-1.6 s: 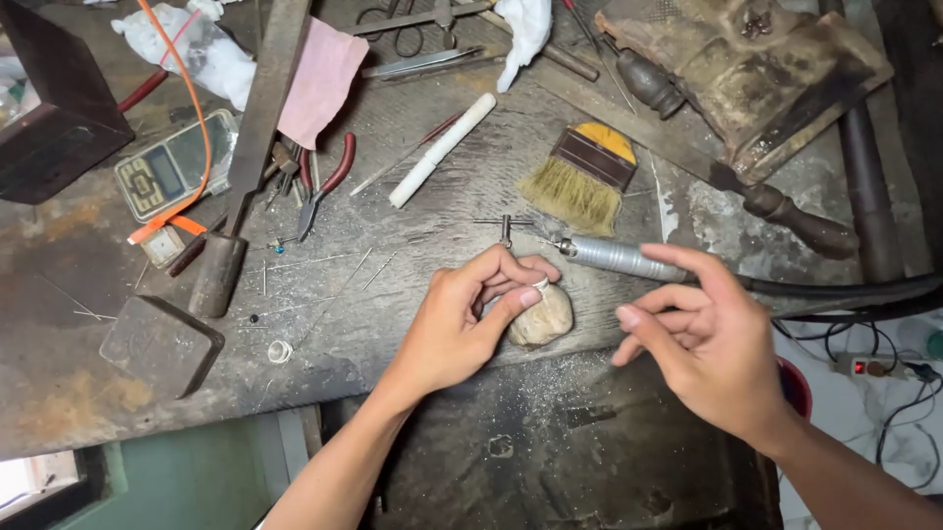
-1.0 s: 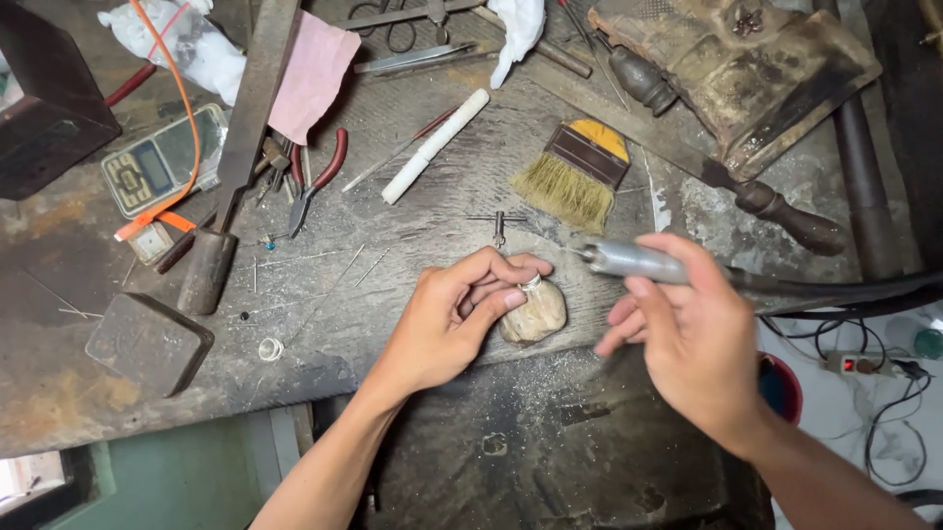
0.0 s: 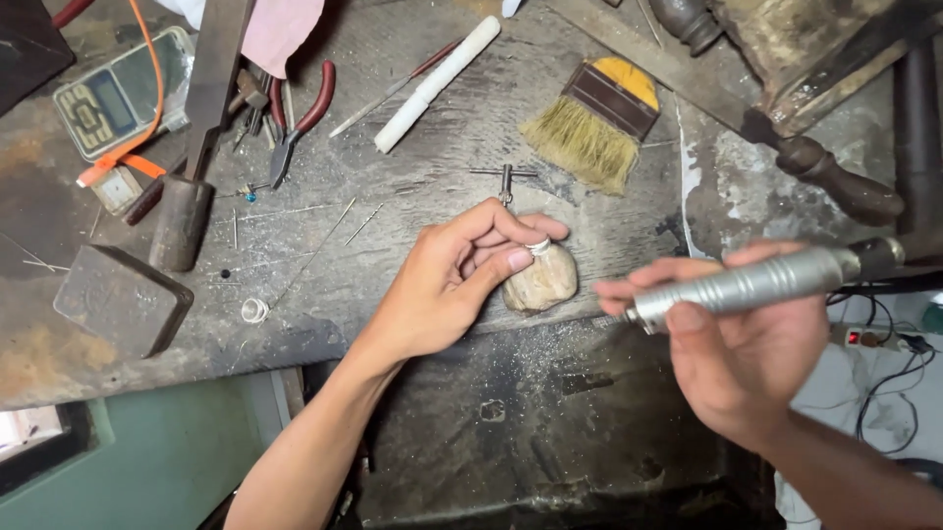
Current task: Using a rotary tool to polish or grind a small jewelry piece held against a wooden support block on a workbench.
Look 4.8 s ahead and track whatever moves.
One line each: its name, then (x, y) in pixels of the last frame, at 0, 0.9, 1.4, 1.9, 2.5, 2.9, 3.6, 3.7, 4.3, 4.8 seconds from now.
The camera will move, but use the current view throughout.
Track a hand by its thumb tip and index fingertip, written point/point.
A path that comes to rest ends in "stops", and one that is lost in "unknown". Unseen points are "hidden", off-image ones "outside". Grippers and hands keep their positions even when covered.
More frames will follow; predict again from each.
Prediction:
silver rotary tool handpiece: (748, 286) (687, 257) (681, 258) (680, 274) stops
left hand: (528, 253)/(540, 254) (532, 254)/(537, 262) (537, 251)/(520, 265) (538, 254)/(537, 257) (538, 253)/(529, 263) (535, 250)/(526, 260) (535, 248)/(518, 259) (535, 247)/(515, 258) (535, 248)/(515, 262) (535, 248)/(510, 263)
right hand: (672, 312)/(726, 267) (640, 257)/(684, 233) (631, 260)/(685, 236) (618, 275)/(677, 243) (614, 273)/(650, 242) (608, 273)/(635, 243) (598, 272)/(627, 241) stops

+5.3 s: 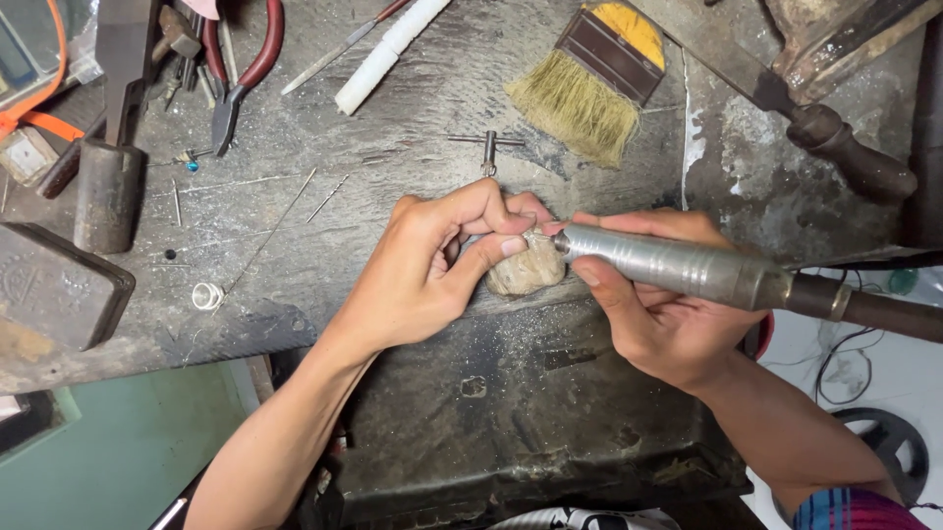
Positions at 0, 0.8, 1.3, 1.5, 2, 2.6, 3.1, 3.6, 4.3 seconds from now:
silver rotary tool handpiece: (675, 265) (713, 281) (708, 253) (707, 248) (704, 240) (704, 237) (687, 250) stops
small silver ring: (528, 234) (526, 227) (523, 221) (515, 216) (502, 203) (508, 210) (525, 226) (525, 229) (531, 234)
left hand: (523, 235)/(495, 253) (518, 232)/(512, 243) (516, 231)/(541, 199) (511, 224)/(535, 200) (487, 200)/(514, 183) (501, 212)/(520, 188) (517, 231)/(534, 218) (523, 243)/(524, 235) (524, 235)/(514, 255)
right hand: (583, 263)/(615, 222) (621, 277)/(655, 237) (636, 242)/(660, 210) (640, 238)/(662, 205) (641, 234)/(664, 205) (640, 230)/(660, 202) (621, 253)/(650, 206) (617, 259)/(645, 217) (597, 254)/(621, 220)

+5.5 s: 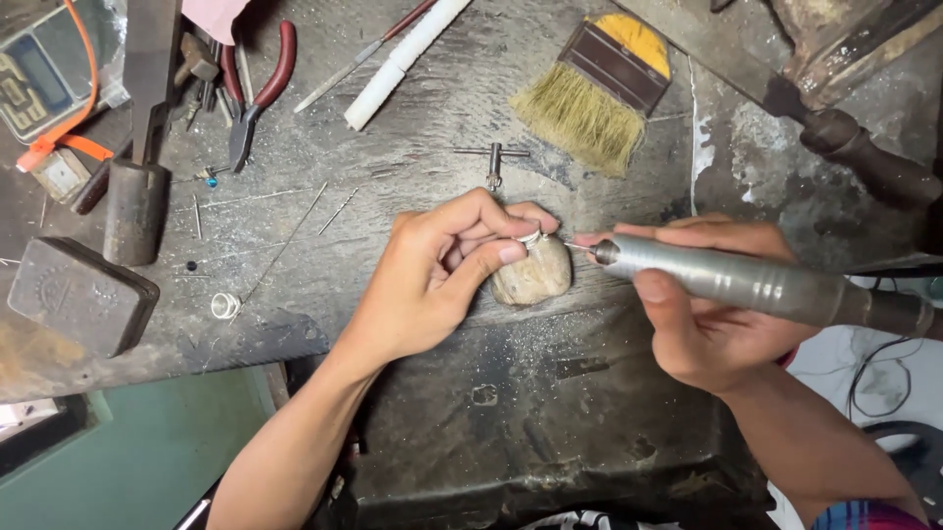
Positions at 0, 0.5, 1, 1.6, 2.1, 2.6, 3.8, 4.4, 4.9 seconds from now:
silver rotary tool handpiece: (731, 280) (716, 262) (714, 256) (725, 189) (686, 255) (676, 252) (700, 242) (694, 265) (687, 266)
left hand: (522, 246)/(526, 249) (511, 244)/(518, 206) (522, 253)/(529, 218) (515, 258)/(505, 259) (510, 249)/(498, 264) (516, 249)/(495, 262) (516, 247)/(538, 230) (521, 252)/(533, 228) (528, 250)/(507, 269)
right hand: (642, 274)/(672, 233) (640, 258)/(668, 218) (647, 253)/(669, 217) (836, 133)/(746, 122) (764, 204)/(698, 234) (744, 200)/(693, 235) (649, 246)/(662, 210) (634, 267)/(660, 229) (622, 267)/(656, 229)

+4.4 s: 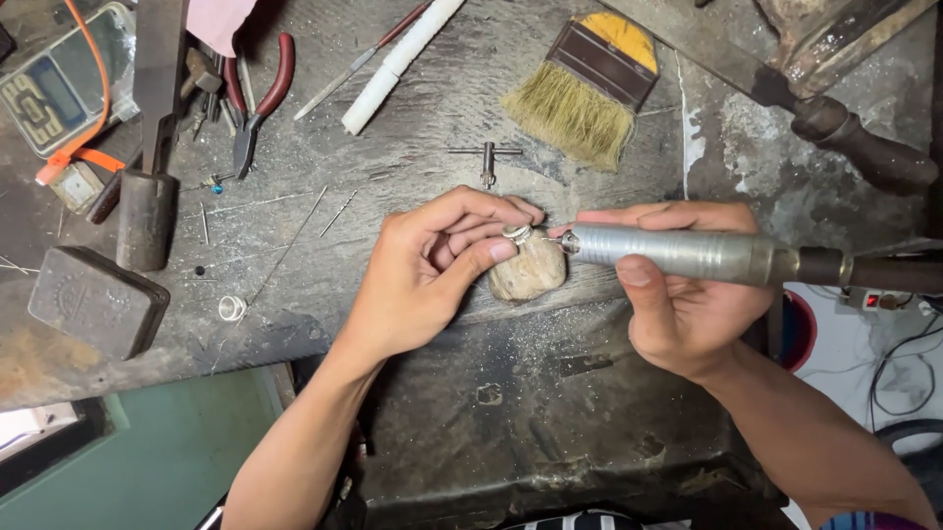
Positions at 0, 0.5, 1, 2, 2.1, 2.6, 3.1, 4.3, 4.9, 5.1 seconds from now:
left hand: (513, 246)/(524, 222) (520, 244)/(499, 263) (514, 242)/(493, 264) (516, 240)/(492, 266) (517, 244)/(497, 267) (518, 245)/(497, 267) (511, 237)/(488, 263) (522, 250)/(504, 262) stops
right hand: (622, 257)/(648, 219) (611, 257)/(644, 220) (589, 263)/(614, 224) (594, 252)/(608, 223) (593, 253)/(611, 223) (593, 251)/(613, 223) (605, 260)/(634, 226) (604, 268)/(631, 231) (591, 261)/(617, 226) (588, 259)/(612, 224)

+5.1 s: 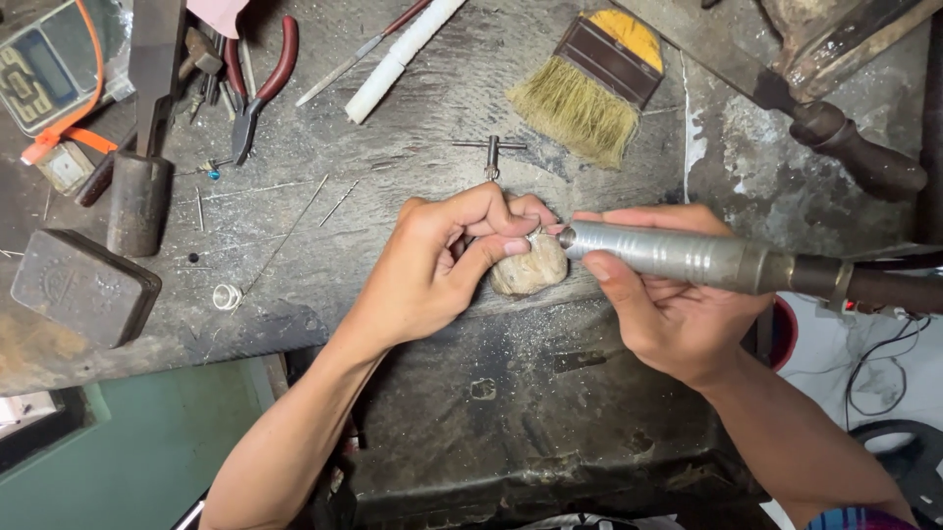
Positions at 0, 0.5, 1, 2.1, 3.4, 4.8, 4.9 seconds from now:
silver rotary tool handpiece: (678, 255) (676, 256) (676, 257) (678, 259) (700, 240) stops
small silver ring: (532, 234) (534, 235) (534, 237) (535, 233) (506, 230) (466, 217) (462, 226)
left hand: (523, 238)/(506, 257) (527, 236)/(500, 259) (527, 238)/(496, 259) (526, 233)/(491, 254) (516, 244)/(481, 194) (478, 225)/(474, 191) (467, 232)/(472, 215)
right hand: (591, 252)/(616, 218) (589, 255)/(615, 218) (589, 254)/(615, 221) (586, 256)/(619, 221) (628, 232)/(650, 198) stops

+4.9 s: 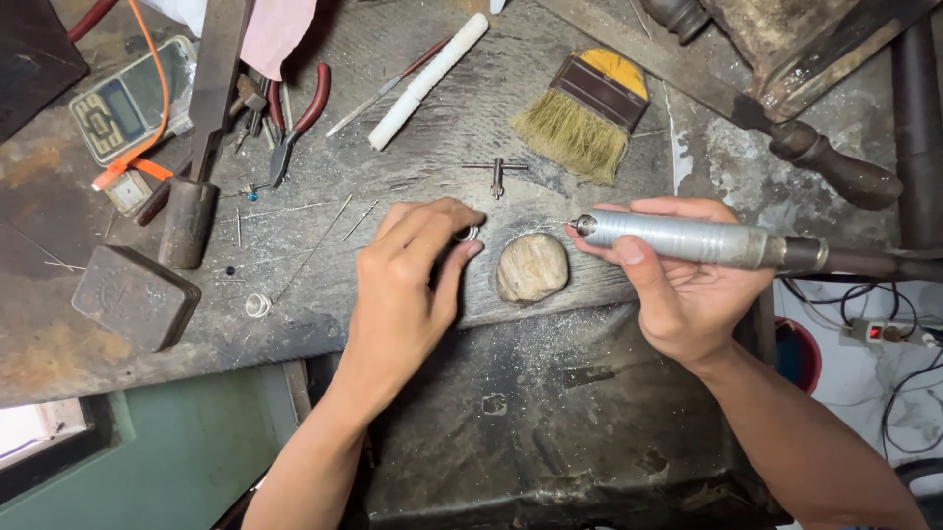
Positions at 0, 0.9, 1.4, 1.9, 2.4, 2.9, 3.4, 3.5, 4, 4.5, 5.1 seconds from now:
silver rotary tool handpiece: (682, 240) (695, 299) (682, 277) (675, 280) (678, 269) (694, 244) (681, 254) (681, 259) (676, 261) (672, 256) (668, 251)
small silver ring: (470, 233) (463, 229) (463, 229) (463, 229) (463, 229) (515, 231) (537, 230) stops
white wax candle stick: (427, 82) (427, 82) (433, 74) (539, 167) (471, 133) (394, 128) stops
left hand: (475, 238)/(479, 223) (432, 231)/(424, 272) (408, 128)/(380, 112) (503, 263)/(514, 243) (447, 223)/(451, 198) (516, 237)/(529, 207) (524, 236)/(540, 228) (520, 235)/(534, 239) (527, 239)/(520, 251) (530, 235)/(519, 251) (528, 236)/(500, 257)
right hand: (621, 239)/(635, 207) (647, 309)/(650, 274) (629, 281)/(638, 248) (622, 289)/(633, 245) (624, 277)/(632, 241) (646, 248)/(669, 210) (626, 253)/(655, 225) (621, 257)/(655, 225) (615, 262)/(652, 227) (607, 258)/(643, 224) (590, 257)/(606, 225)

